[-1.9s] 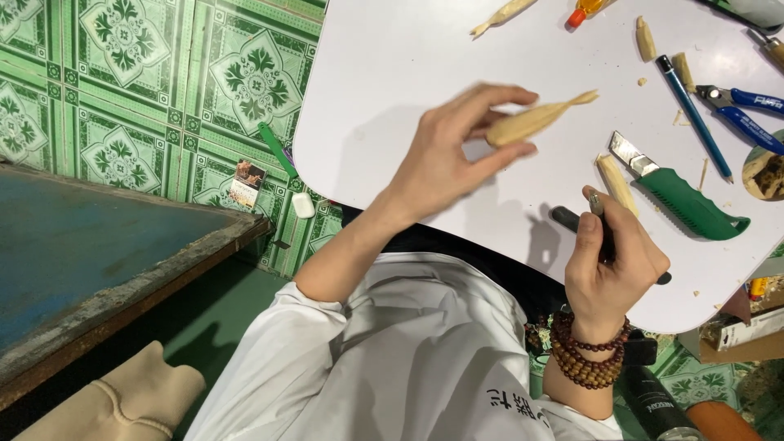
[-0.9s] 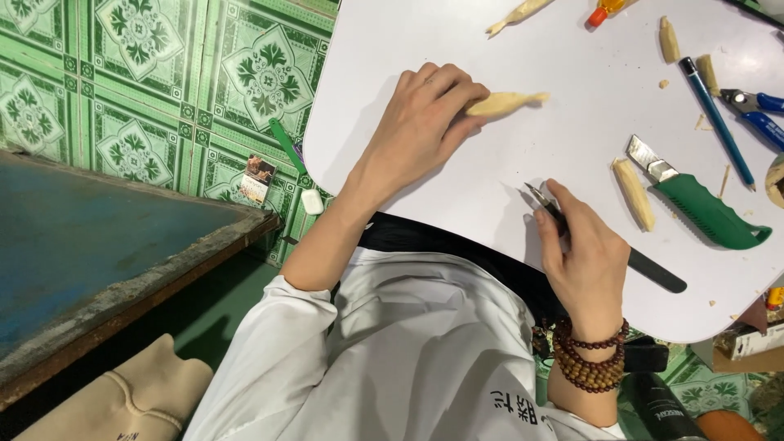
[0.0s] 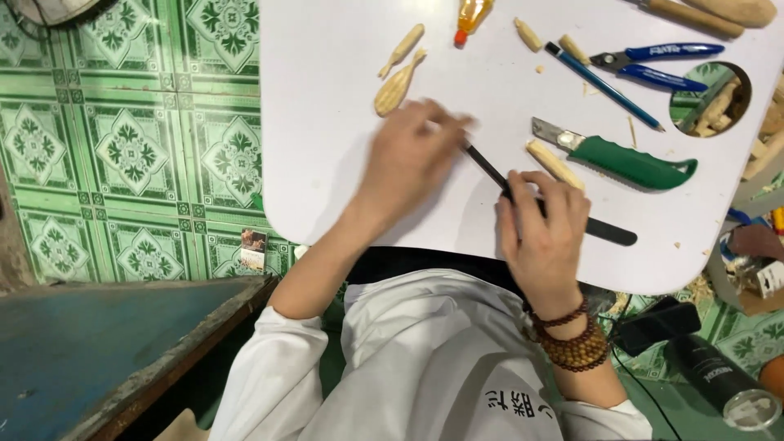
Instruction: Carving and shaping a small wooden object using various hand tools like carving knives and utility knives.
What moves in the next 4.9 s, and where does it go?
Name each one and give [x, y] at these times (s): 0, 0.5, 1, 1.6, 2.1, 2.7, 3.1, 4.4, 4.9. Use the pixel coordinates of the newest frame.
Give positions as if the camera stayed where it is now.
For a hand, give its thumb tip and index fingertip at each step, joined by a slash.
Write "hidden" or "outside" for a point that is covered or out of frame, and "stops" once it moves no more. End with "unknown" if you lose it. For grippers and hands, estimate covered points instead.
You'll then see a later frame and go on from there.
slim black craft knife: [492, 172] [493, 127] [499, 137] [507, 152] [491, 151] [483, 157] [478, 164] [508, 154] [520, 172]
small pale wooden stick: [555, 165] [571, 174] [533, 200] [469, 103] [413, 159] [396, 180] [409, 195] [415, 170] [409, 178]
left hand: [464, 138]/[468, 126] [563, 189]/[580, 172] [534, 203]/[570, 177] [480, 119]/[489, 99] [385, 181]/[376, 153] [395, 182]/[396, 166] [422, 204]/[436, 168] [408, 178]/[428, 170] [413, 188]/[409, 171]
right hand: [503, 197]/[508, 177] [505, 240]/[505, 227] [525, 179]/[538, 156] [512, 154]/[516, 138] [510, 153]/[518, 134] [514, 153]/[515, 138] [555, 153]/[574, 129] [520, 158]/[517, 146] [611, 172]/[629, 142]

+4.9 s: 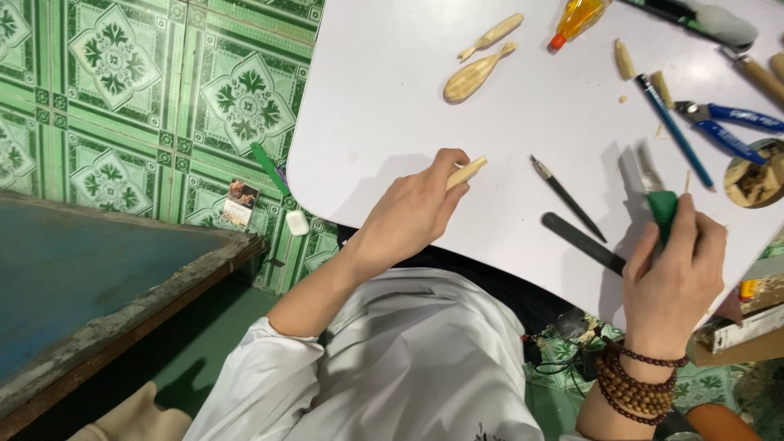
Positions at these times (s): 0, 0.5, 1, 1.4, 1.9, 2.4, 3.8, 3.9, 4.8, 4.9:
green utility knife: [665, 214] [498, 222] [486, 216] [479, 207] [476, 208] [472, 204] [478, 215] stops
left hand: [464, 189]/[463, 170] [464, 197]/[463, 174] [463, 189]/[459, 178] [462, 182]/[456, 187] [459, 182]/[453, 189] [457, 178]/[452, 181] stops
right hand: [659, 220]/[686, 195] [495, 244]/[507, 202] [478, 238]/[490, 196] [474, 231]/[484, 192] [476, 229]/[487, 193] [475, 223]/[485, 187] [483, 238]/[489, 203] [485, 235]/[487, 201] [487, 220]/[491, 192] [490, 229]/[491, 199]

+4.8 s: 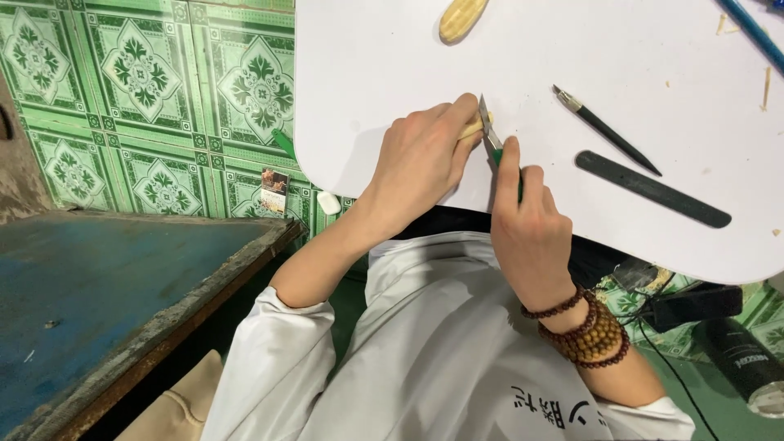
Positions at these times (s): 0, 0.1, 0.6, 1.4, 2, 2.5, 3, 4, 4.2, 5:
small pale wooden stick: [469, 129] [469, 129] [469, 124] [472, 132] [475, 127] [458, 137] [505, 185] [505, 167] [500, 164] [483, 156]
green utility knife: [501, 160] [503, 167] [498, 153] [509, 172] [512, 181] [538, 178] [549, 225] [554, 198] [554, 196] [544, 186]
left hand: [476, 131]/[469, 135] [475, 131]/[470, 136] [472, 127]/[466, 122] [486, 107]/[462, 136] [498, 110]/[465, 143] [470, 121]/[452, 155] [496, 198]/[524, 185] [522, 176]/[510, 167] [520, 171]/[503, 175] [494, 172]/[500, 150]
right hand: [513, 174]/[513, 142] [518, 183]/[515, 149] [518, 168]/[510, 132] [509, 187]/[521, 148] [521, 192]/[516, 146] [523, 200]/[555, 152] [530, 224]/[555, 179] [539, 200]/[569, 161] [540, 194]/[571, 161] [528, 193]/[550, 148]

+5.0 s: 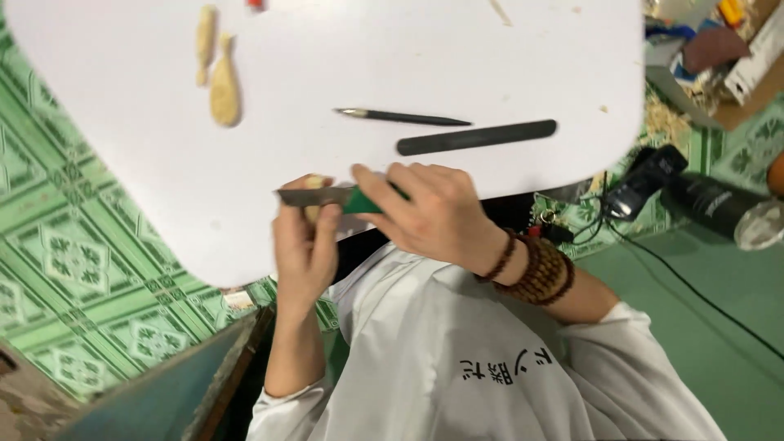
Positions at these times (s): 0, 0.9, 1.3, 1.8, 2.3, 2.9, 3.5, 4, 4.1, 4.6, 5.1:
small pale wooden stick: [314, 200] [347, 193] [320, 192] [290, 212] [292, 221] [296, 213] [314, 214] [326, 210] [331, 205] [307, 207] [326, 202]
green utility knife: [365, 200] [394, 196] [373, 192] [371, 190] [384, 199] [403, 182] [397, 212] [396, 210] [393, 209] [386, 195] [386, 203]
left hand: [331, 206]/[326, 186] [367, 199]/[356, 175] [325, 201]/[343, 184] [316, 216]/[304, 216] [316, 228]/[305, 230] [304, 220]/[310, 197] [327, 242]/[330, 191] [346, 231]/[324, 196] [346, 226]/[334, 191] [304, 221]/[321, 186] [343, 222]/[334, 181]
right hand: [356, 213]/[349, 167] [387, 213]/[376, 167] [365, 207]/[366, 159] [357, 203]/[360, 155] [370, 208]/[369, 167] [385, 191]/[387, 151] [383, 226]/[384, 169] [382, 226]/[389, 164] [381, 221]/[386, 162] [374, 209]/[370, 157] [378, 221]/[371, 157]

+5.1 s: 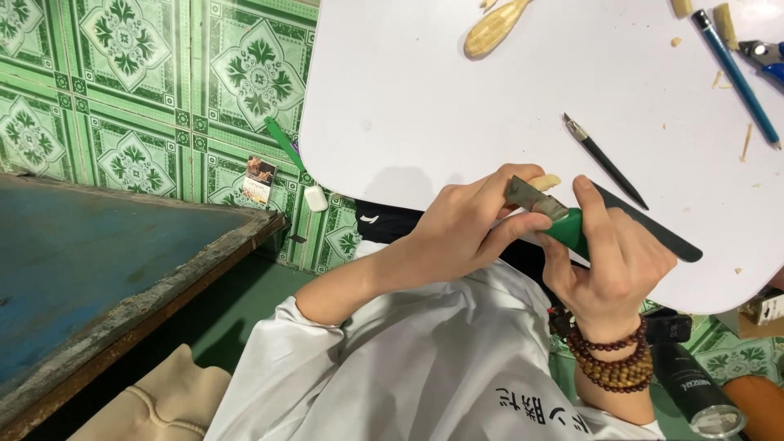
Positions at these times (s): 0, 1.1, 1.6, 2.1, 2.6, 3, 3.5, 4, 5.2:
small pale wooden stick: [524, 190] [556, 186] [662, 162] outside hidden hidden hidden hidden hidden
green utility knife: [567, 228] [590, 230] [735, 223] outside outside outside outside outside outside
left hand: [541, 220]/[540, 177] [574, 222]/[575, 195] [730, 226]/[637, 185] unknown
right hand: [551, 238]/[580, 181] [561, 232]/[602, 181] [694, 213]/outside unknown

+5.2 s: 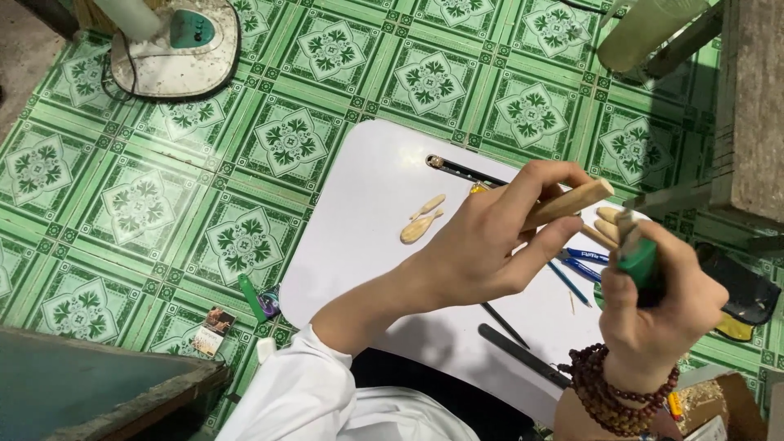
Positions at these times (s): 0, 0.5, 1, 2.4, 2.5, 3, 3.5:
small pale wooden stick: [568, 203] [586, 220] [577, 212] [560, 199] [564, 198] [575, 205] [579, 205]
green utility knife: [638, 258] [616, 262] [627, 255] [622, 249] [610, 247] [611, 251] [523, 263]
left hand: [574, 230]/[583, 187] [591, 264]/[596, 209] [589, 244]/[570, 216] [589, 249]/[587, 198] [585, 244]/[588, 198] [588, 245]/[575, 211] [585, 214]/[580, 209]
right hand: [617, 275]/[631, 225] [597, 270]/[621, 223] [603, 257]/[654, 205] [593, 255]/[627, 205] [590, 260]/[614, 206] [590, 248]/[618, 208] [503, 269]/[532, 258]

